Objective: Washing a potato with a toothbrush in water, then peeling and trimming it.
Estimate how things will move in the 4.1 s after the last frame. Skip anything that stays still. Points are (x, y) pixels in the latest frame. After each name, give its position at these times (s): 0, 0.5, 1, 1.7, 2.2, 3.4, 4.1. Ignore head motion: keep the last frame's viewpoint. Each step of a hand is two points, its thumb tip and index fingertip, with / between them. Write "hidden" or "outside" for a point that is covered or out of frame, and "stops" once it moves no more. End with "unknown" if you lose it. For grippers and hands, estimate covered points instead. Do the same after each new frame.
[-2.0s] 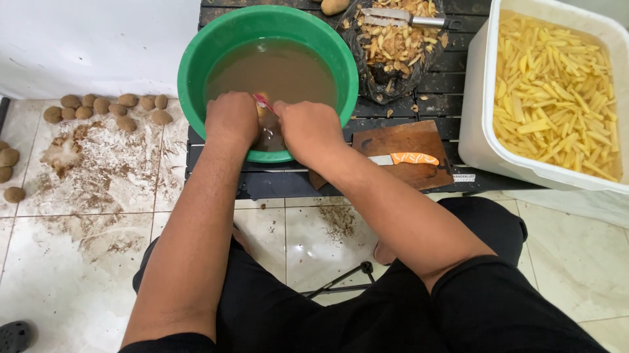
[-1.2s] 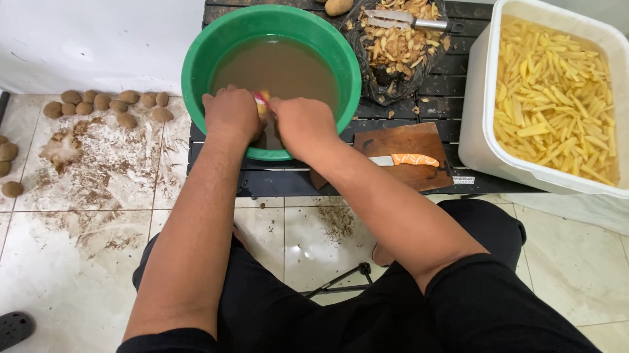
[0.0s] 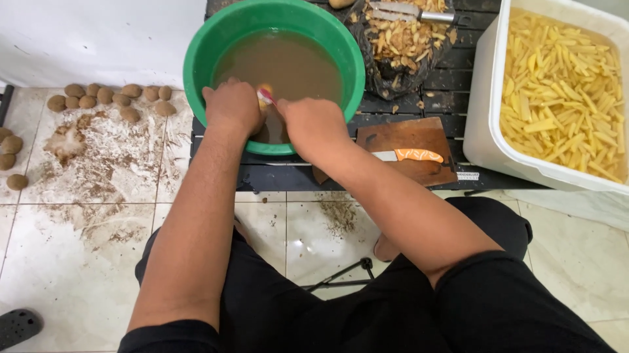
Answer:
yellow potato: (262, 98) (261, 97) (258, 89) (271, 78) (268, 85) (285, 111) (271, 107)
red toothbrush: (275, 104) (272, 101) (288, 71) (315, 87) (322, 86) (352, 106) (349, 111)
left hand: (254, 108)/(244, 99) (254, 110)/(247, 99) (253, 101)/(244, 90) (263, 80)/(273, 62) (265, 98)/(262, 78) (294, 115)/(291, 102) (271, 123)/(257, 103)
right hand: (290, 109)/(295, 130) (287, 105)/(291, 127) (296, 76)/(292, 78) (331, 103)/(321, 87) (337, 100)/(327, 89) (370, 120)/(357, 105) (366, 121)/(352, 103)

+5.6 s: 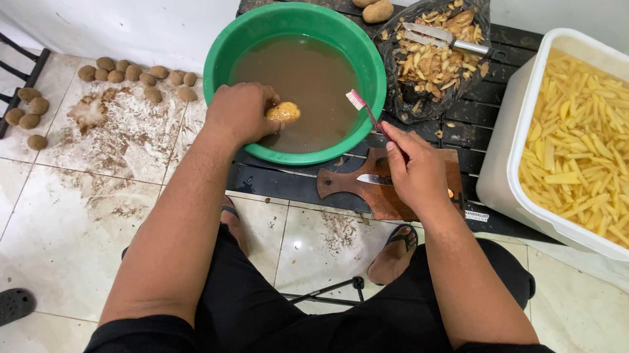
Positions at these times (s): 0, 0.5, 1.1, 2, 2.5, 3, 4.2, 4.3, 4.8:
yellow potato: (283, 113) (284, 113) (284, 115) (280, 112) (282, 111) (282, 105) (287, 103) (289, 98) (284, 78)
red toothbrush: (376, 125) (368, 129) (331, 129) (307, 130) (392, 132) (399, 127) (391, 134) stops
left hand: (278, 124)/(275, 106) (278, 124)/(274, 108) (280, 132)/(279, 105) (285, 133)/(268, 110) (289, 135)/(272, 106) (284, 126)/(277, 90) (284, 117)/(279, 93) (286, 114)/(285, 87) (280, 97)/(284, 66)
right hand: (393, 142)/(382, 124) (388, 147)/(375, 129) (345, 152)/(327, 129) (316, 144)/(310, 137) (410, 154)/(394, 133) (408, 139)/(401, 124) (476, 44)/(480, 33) (471, 53)/(477, 43) (462, 56)/(464, 42)

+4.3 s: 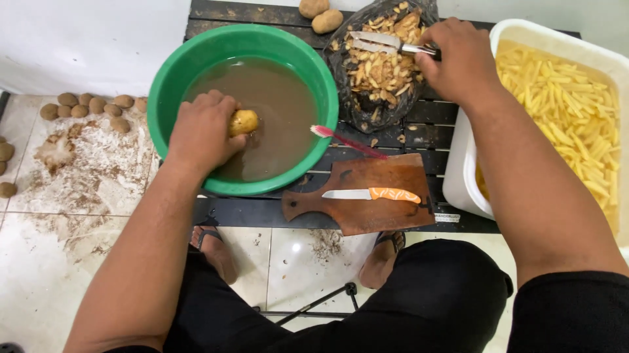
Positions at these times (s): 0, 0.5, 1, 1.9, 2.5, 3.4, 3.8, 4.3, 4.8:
yellow potato: (242, 123) (229, 106) (219, 106) (383, 51) (387, 13) (374, 9) (378, 11) (379, 15) (382, 26)
steel peeler: (399, 46) (398, 46) (411, 30) (414, 25) (430, 18) (401, 37) (398, 38) (399, 38) (407, 30)
left hand: (241, 139)/(236, 112) (229, 126)/(228, 93) (231, 118)/(216, 82) (382, 70)/(407, 14) outside/(394, 6) outside/(373, 9) outside/(390, 10) (365, 0)/(390, 18) (380, 9)/(394, 20)
right hand: (419, 56)/(424, 45) (411, 59)/(412, 44) (424, 52)/(431, 32) (424, 48)/(435, 32) (436, 24)/(440, 27) (409, 43)/(413, 51) (407, 45)/(410, 49) (406, 44)/(406, 44) (414, 34)/(419, 48)

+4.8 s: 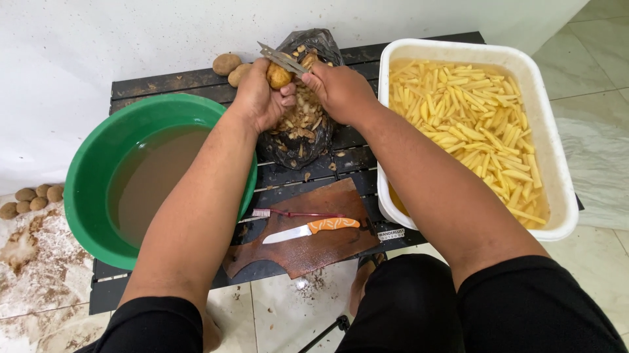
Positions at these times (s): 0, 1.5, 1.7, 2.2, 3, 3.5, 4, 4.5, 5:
yellow potato: (279, 74) (287, 78) (286, 78) (295, 78) (273, 67) (280, 76) (292, 73) (274, 63) (271, 63)
steel peeler: (302, 72) (303, 70) (303, 71) (310, 70) (301, 74) (302, 71) (307, 67) (310, 59) (304, 74)
left hand: (273, 59)/(287, 67) (278, 62)/(297, 78) (277, 62)/(297, 77) (285, 59)/(305, 76) (261, 57)/(287, 60) (270, 60)/(289, 74) (282, 51)/(302, 72) (264, 46)/(286, 60) (260, 54)/(286, 58)
right hand: (303, 76)/(317, 85) (307, 74)/(310, 91) (307, 73)/(310, 93) (310, 66)/(319, 90) (300, 81)/(317, 89) (301, 79)/(317, 93) (310, 68)/(321, 90) (308, 67)/(322, 83) (300, 74)/(317, 87)

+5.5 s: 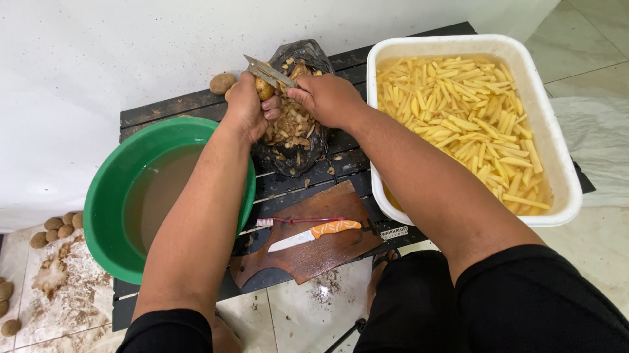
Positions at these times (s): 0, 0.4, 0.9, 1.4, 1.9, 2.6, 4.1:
yellow potato: (263, 85) (278, 89) (264, 85) (257, 79) (273, 85) (262, 79) (248, 75)
steel peeler: (291, 83) (294, 77) (293, 79) (290, 84) (298, 73) (297, 66) (287, 83)
left hand: (252, 75)/(278, 84) (267, 75)/(291, 93) (250, 62)/(272, 77) (238, 61)/(263, 74) (254, 69)/(279, 83) (245, 62)/(265, 74) (226, 63)/(250, 71)
right hand: (288, 86)/(302, 98) (299, 72)/(314, 99) (291, 84)/(310, 99) (286, 91)/(307, 100) (295, 77)/(303, 97) (298, 73)/(313, 89) (286, 94)/(304, 100)

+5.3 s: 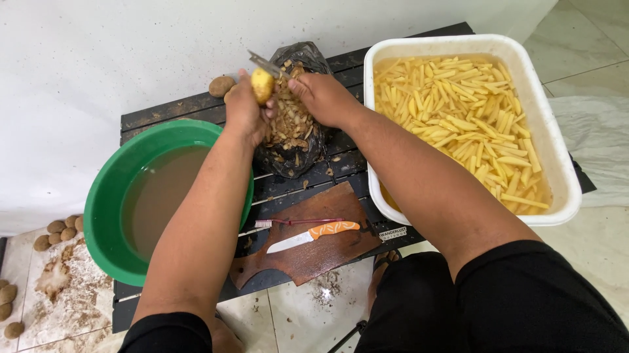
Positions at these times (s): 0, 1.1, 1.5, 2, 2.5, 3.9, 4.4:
yellow potato: (262, 85) (255, 79) (255, 82) (257, 74) (248, 75) (259, 78) (255, 75)
steel peeler: (284, 76) (286, 79) (287, 81) (292, 64) (281, 86) (290, 72) (282, 80)
left hand: (242, 74)/(269, 83) (240, 70)/(256, 76) (240, 70)/(255, 78) (237, 66)/(254, 74) (234, 68)/(256, 73) (245, 67)/(268, 71) (242, 74)/(254, 79)
right hand: (287, 79)/(305, 102) (283, 84)/(299, 102) (282, 91)/(298, 90) (291, 72)/(309, 90) (280, 95)/(299, 104) (289, 74)/(302, 92) (280, 84)/(296, 94)

